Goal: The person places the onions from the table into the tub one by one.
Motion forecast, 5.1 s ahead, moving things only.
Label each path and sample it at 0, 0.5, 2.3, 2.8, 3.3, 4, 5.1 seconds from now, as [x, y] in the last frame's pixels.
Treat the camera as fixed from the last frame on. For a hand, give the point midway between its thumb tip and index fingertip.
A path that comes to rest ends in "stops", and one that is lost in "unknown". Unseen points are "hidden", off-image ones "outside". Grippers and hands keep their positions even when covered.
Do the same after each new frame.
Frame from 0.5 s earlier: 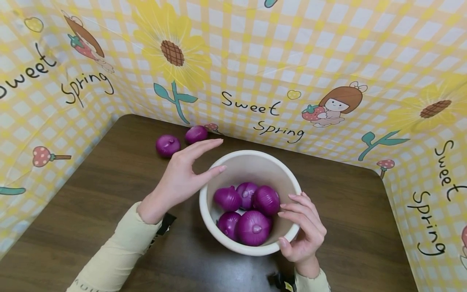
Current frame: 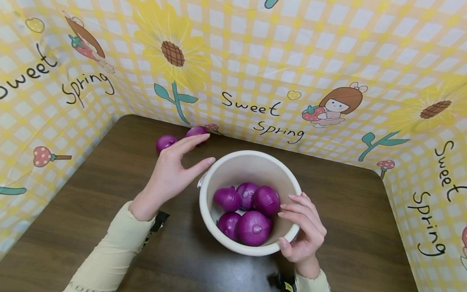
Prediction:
left hand: [204, 149] [195, 145] [167, 140] stops

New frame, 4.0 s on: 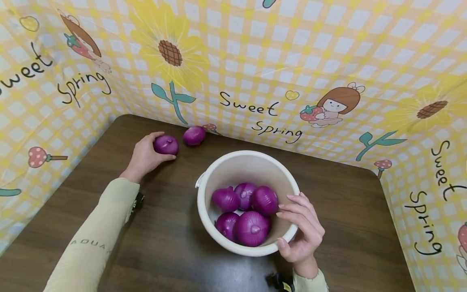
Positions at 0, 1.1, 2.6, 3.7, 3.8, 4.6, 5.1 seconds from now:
purple onion: [166, 145] [167, 145] [177, 145] [186, 148] [187, 148] [193, 150] [196, 150]
left hand: [163, 145] [163, 144] [174, 144] [183, 147] [184, 147] [189, 150] [192, 150]

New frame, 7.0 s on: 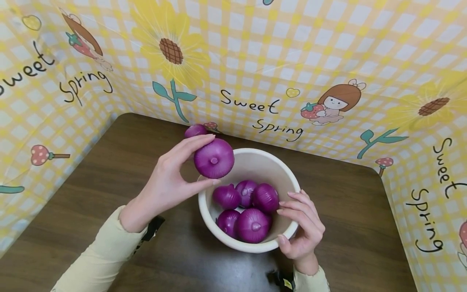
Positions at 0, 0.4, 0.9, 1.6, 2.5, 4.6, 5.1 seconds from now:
purple onion: [214, 159] [218, 163] [223, 169] [227, 180] [232, 191] [226, 207] [226, 207]
left hand: [208, 163] [213, 167] [217, 173] [223, 183] [227, 194] [220, 176] [218, 172]

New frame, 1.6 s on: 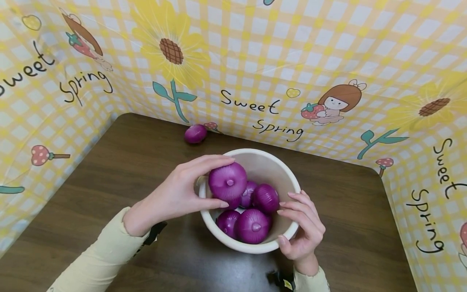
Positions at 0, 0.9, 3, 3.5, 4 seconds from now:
purple onion: [228, 181] [232, 192] [226, 207] stops
left hand: [223, 184] [227, 194] [221, 177] [219, 172] [212, 162]

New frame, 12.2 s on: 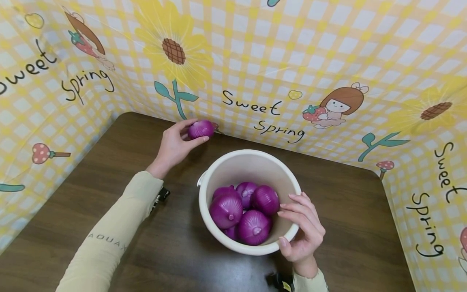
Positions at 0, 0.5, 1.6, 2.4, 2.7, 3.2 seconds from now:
purple onion: [201, 130] [207, 130] [212, 134] [219, 136] [221, 140] [224, 139]
left hand: [196, 130] [201, 130] [206, 134] [213, 138] [215, 141] [216, 142]

